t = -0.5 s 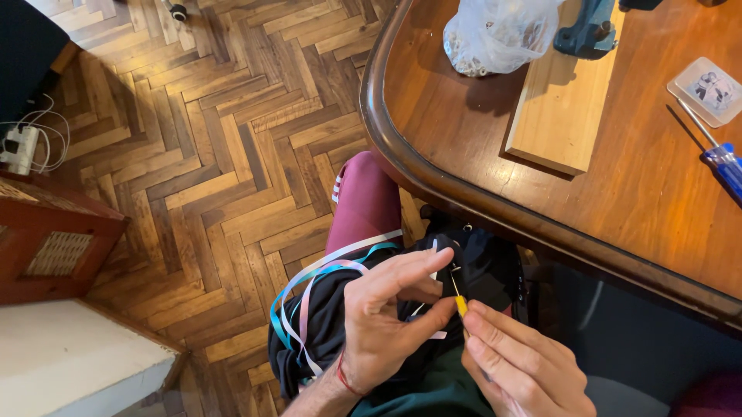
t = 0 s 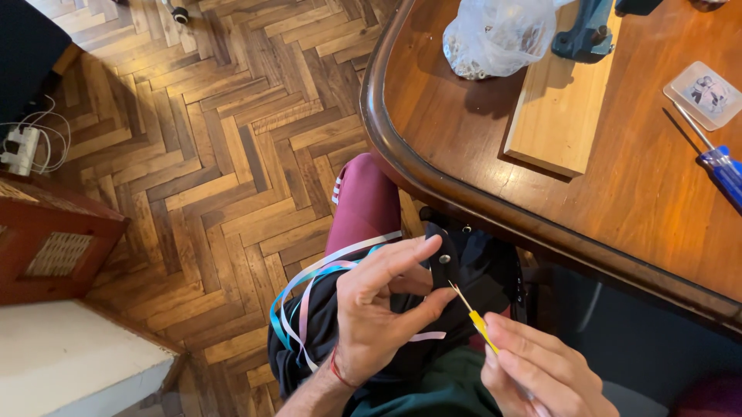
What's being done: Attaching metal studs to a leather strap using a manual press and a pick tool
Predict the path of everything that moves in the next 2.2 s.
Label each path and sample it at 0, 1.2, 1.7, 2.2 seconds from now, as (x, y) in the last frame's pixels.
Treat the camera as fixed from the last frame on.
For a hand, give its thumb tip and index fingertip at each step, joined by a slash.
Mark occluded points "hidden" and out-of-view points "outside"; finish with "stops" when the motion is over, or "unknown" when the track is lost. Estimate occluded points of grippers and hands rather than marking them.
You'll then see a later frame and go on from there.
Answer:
yellow-handled pick tool: (478, 321) (468, 314) (456, 307) (473, 310)
black leather strap with metal studs: (444, 268) (448, 256) (442, 258) (444, 250)
left hand: (452, 292)/(435, 239) (454, 293)/(443, 228) (447, 291)/(434, 230) (449, 295)/(432, 223)
right hand: (476, 347)/(501, 350) (474, 341)/(486, 340) (449, 333)/(468, 338) (476, 334)/(492, 336)

